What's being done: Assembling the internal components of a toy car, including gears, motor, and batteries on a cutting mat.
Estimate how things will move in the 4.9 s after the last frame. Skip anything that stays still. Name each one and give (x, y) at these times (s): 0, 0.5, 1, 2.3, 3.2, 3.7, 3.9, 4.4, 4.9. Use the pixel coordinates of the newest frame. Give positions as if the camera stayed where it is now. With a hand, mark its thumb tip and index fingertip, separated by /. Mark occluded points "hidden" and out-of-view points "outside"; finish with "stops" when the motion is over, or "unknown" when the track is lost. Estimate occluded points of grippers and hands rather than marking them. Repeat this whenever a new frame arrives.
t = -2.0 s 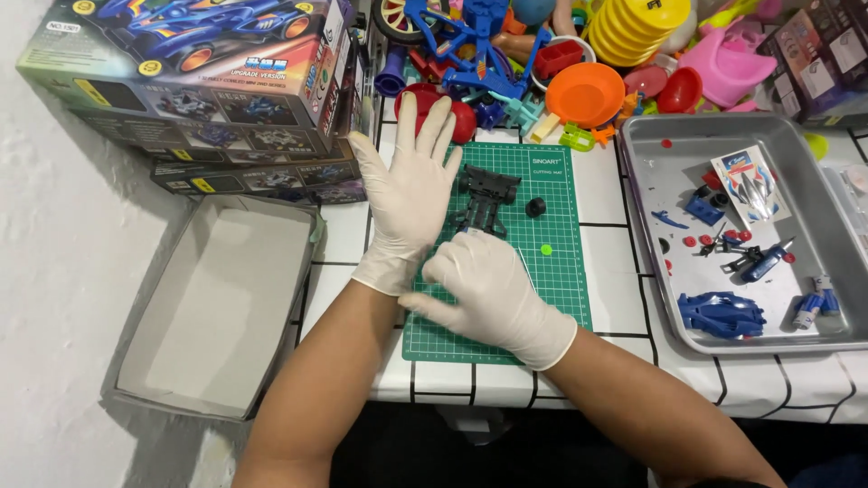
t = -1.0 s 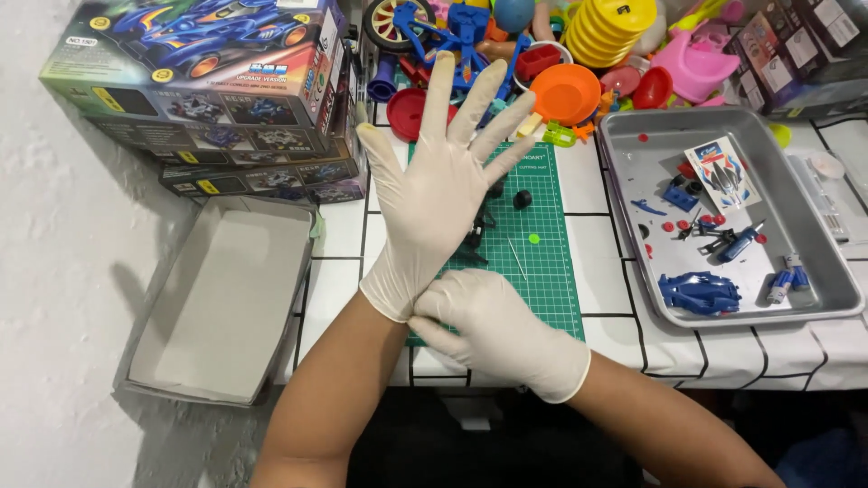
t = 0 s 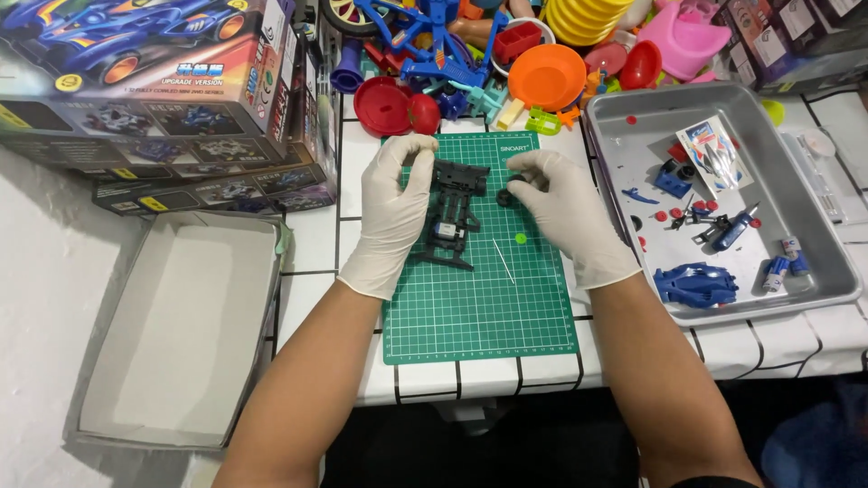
small black wheel: (506, 197) (497, 185) (470, 172) (442, 156) (475, 171) (475, 171) (478, 171) (478, 171) (440, 146)
thin metal axle: (503, 260) (503, 260) (503, 260) (485, 162) hidden hidden hidden hidden (470, 163)
left hand: (428, 149)/(434, 142) (499, 206)/(487, 159) (480, 181)/(478, 151) (436, 157)/(449, 133) (476, 180)/(473, 163) (475, 177)/(470, 155) (479, 175)/(474, 155) (481, 181)/(478, 156) (441, 152)/(439, 134)
right hand: (511, 188)/(507, 165) (498, 184)/(500, 167) (495, 191)/(495, 184) (492, 175)/(489, 150) (475, 176)/(475, 159) (477, 173)/(481, 155) (479, 173)/(485, 154) (479, 174)/(485, 154) (498, 176)/(480, 162)

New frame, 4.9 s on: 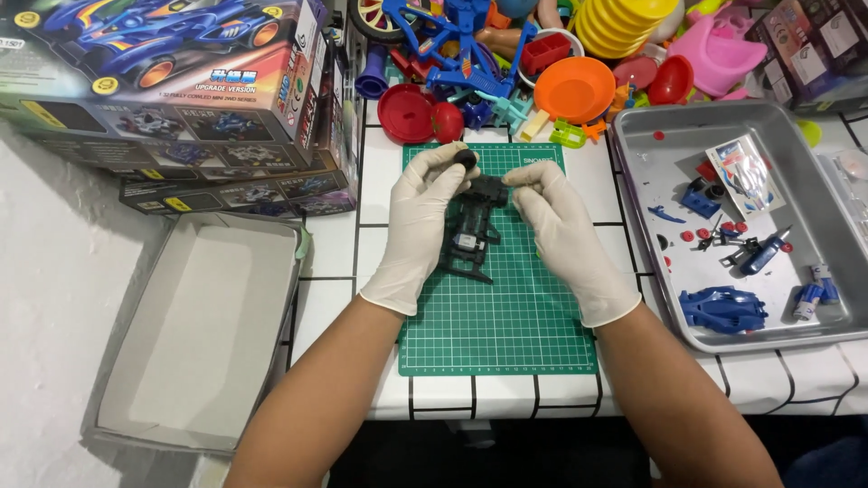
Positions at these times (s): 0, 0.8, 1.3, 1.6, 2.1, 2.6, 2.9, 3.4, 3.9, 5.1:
small black wheel: (465, 160) (492, 176) (493, 177) (496, 176) (499, 183) (501, 182) (487, 173) (520, 177) (567, 151) (590, 149)
thin metal axle: (494, 178) (498, 188) (499, 189) (502, 188) (502, 188) (501, 188) (501, 188) (504, 214) (534, 167) (563, 133)
left hand: (465, 166)/(464, 147) (491, 183)/(491, 167) (491, 184)/(490, 168) (488, 181)/(491, 164) (495, 189)/(493, 173) (498, 188)/(499, 173) (487, 176)/(482, 158) (481, 179)/(483, 163) (449, 190)/(475, 160) (461, 209)/(461, 187)
right hand: (522, 192)/(505, 177) (506, 196)/(488, 205) (508, 194)/(489, 204) (508, 193)/(490, 202) (513, 200)/(502, 203) (507, 193)/(490, 201) (538, 170)/(503, 176) (518, 183)/(522, 165) (558, 161)/(564, 128) (577, 152)/(587, 134)

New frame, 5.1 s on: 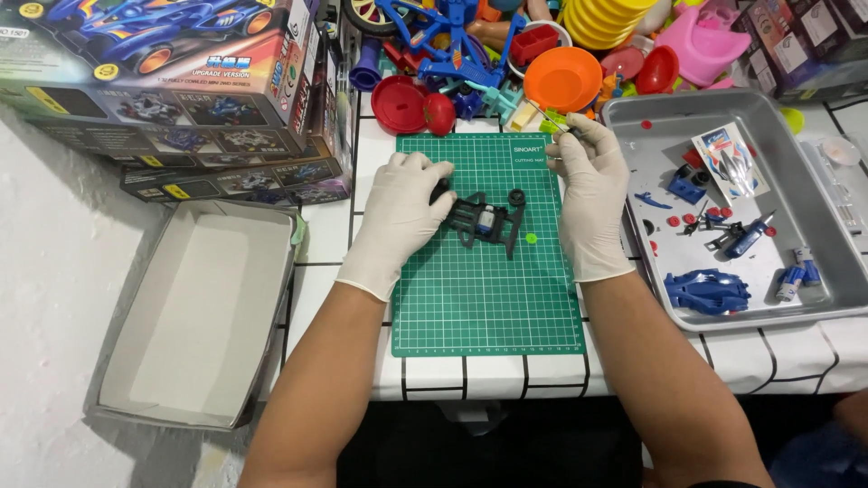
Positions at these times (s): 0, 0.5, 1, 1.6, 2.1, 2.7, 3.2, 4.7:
black toy car chassis: (469, 217) (458, 224) (458, 218) (455, 228) (455, 228) (455, 228) (455, 228) (465, 205)
small black wheel: (575, 133) (569, 134) (564, 139) (578, 135) (554, 190) (526, 251) (526, 251) (507, 205)
thin metal axle: (549, 118) (542, 118) (545, 109) (569, 98) (553, 107) (502, 237) (503, 236) (485, 189)
small green gear: (532, 239) (532, 239) (532, 239) (505, 206) (483, 179) (463, 188) (461, 185) (465, 170)
left hand: (452, 194)/(452, 173) (458, 192)/(443, 176) (476, 240)/(457, 193) (533, 227)/(534, 205) (488, 185)/(493, 171) (466, 195)/(472, 187) (466, 193)/(470, 187) (460, 173)/(462, 164)
right hand: (562, 136)/(573, 118) (555, 140)/(568, 119) (546, 144)/(564, 124) (562, 133)/(577, 118) (555, 148)/(564, 126) (513, 261)/(519, 248) (513, 260)/(519, 248) (499, 212)/(507, 194)

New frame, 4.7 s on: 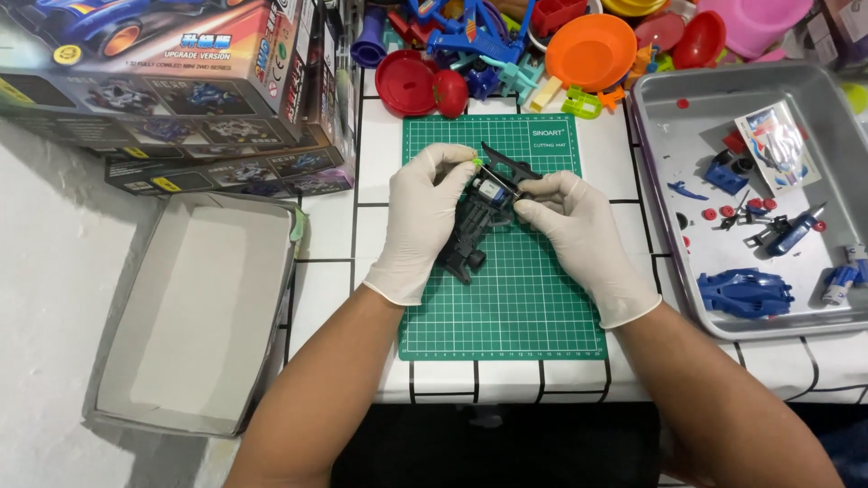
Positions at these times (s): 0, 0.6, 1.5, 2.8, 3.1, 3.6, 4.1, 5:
black toy car chassis: (479, 214) (486, 215) (505, 206) (510, 219) (499, 233) (484, 244) (497, 260) (496, 254)
small green gear: (477, 161) (480, 156) (488, 162) (512, 177) (518, 197) (513, 190) (526, 194) (528, 194)
left hand: (471, 164)/(474, 154) (478, 161)/(477, 151) (492, 169)/(492, 150) (518, 188)/(516, 151) (527, 205)/(527, 177) (516, 193)/(518, 177) (530, 199)/(532, 189) (520, 192)/(520, 210)
right hand: (514, 207)/(523, 186) (516, 204)/(524, 187) (529, 196)/(537, 176) (531, 196)/(535, 171) (529, 201)/(530, 176) (514, 213)/(517, 195) (552, 184)/(530, 192) (529, 190)/(522, 211)

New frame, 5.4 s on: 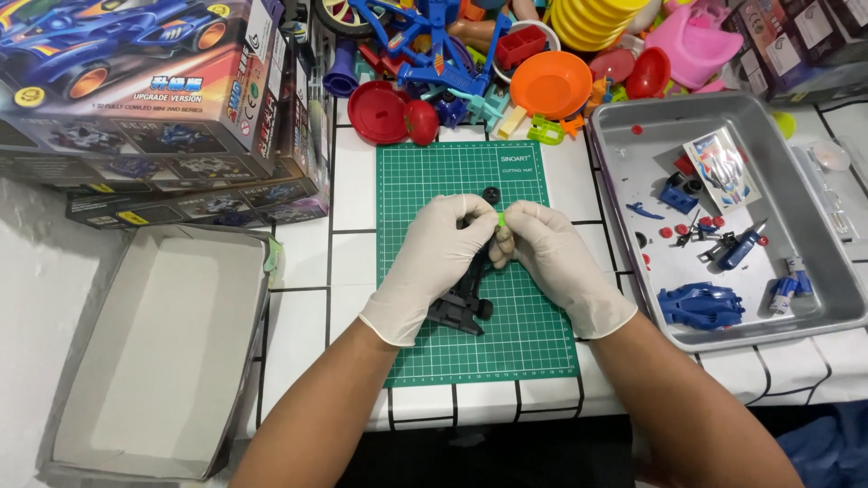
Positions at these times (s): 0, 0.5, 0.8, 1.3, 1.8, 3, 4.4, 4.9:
black toy car chassis: (468, 279) (466, 278) (467, 278) (463, 277) (466, 278) (470, 274) (461, 260) (465, 271)
left hand: (500, 219)/(500, 235) (513, 220)/(511, 238) (514, 219)/(516, 236) (511, 218)/(512, 234) (511, 219)/(514, 232) (496, 210)/(498, 219) (468, 210)/(486, 203) (486, 227)/(498, 212)

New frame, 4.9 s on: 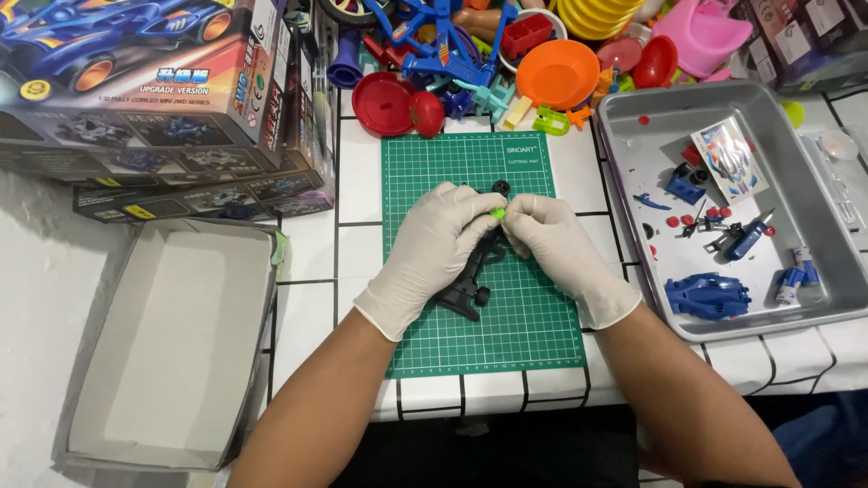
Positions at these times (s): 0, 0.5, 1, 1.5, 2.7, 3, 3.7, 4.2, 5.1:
black toy car chassis: (473, 264) (469, 267) (473, 269) (469, 258) (463, 233) (475, 224) (479, 216) (483, 219) (481, 232)
small black wheel: hidden hidden hidden (502, 233) (498, 207) (511, 197) (518, 188) (518, 194) (518, 200)
thin metal axle: hidden hidden hidden hidden (477, 195) (487, 190) (491, 183) (493, 190) (495, 198)
small green gear: (498, 214) (495, 218) (500, 217) (475, 205) (462, 189) (468, 185) (473, 181) (472, 185) hidden
left hand: (494, 220)/(506, 206) (487, 220)/(504, 205) (495, 221)/(512, 202) (464, 202)/(481, 177) (459, 205)/(453, 188) (469, 198)/(465, 160) (474, 195)/(467, 159) (476, 191)/(470, 166) (483, 189)/(489, 177)
right hand: (504, 223)/(503, 237) (495, 230)/(502, 246) (506, 223)/(498, 244) (528, 214)/(519, 223) (498, 221)/(490, 190) (507, 210)/(512, 178) (518, 195)/(523, 172) (515, 201)/(525, 172) (503, 207)/(506, 188)

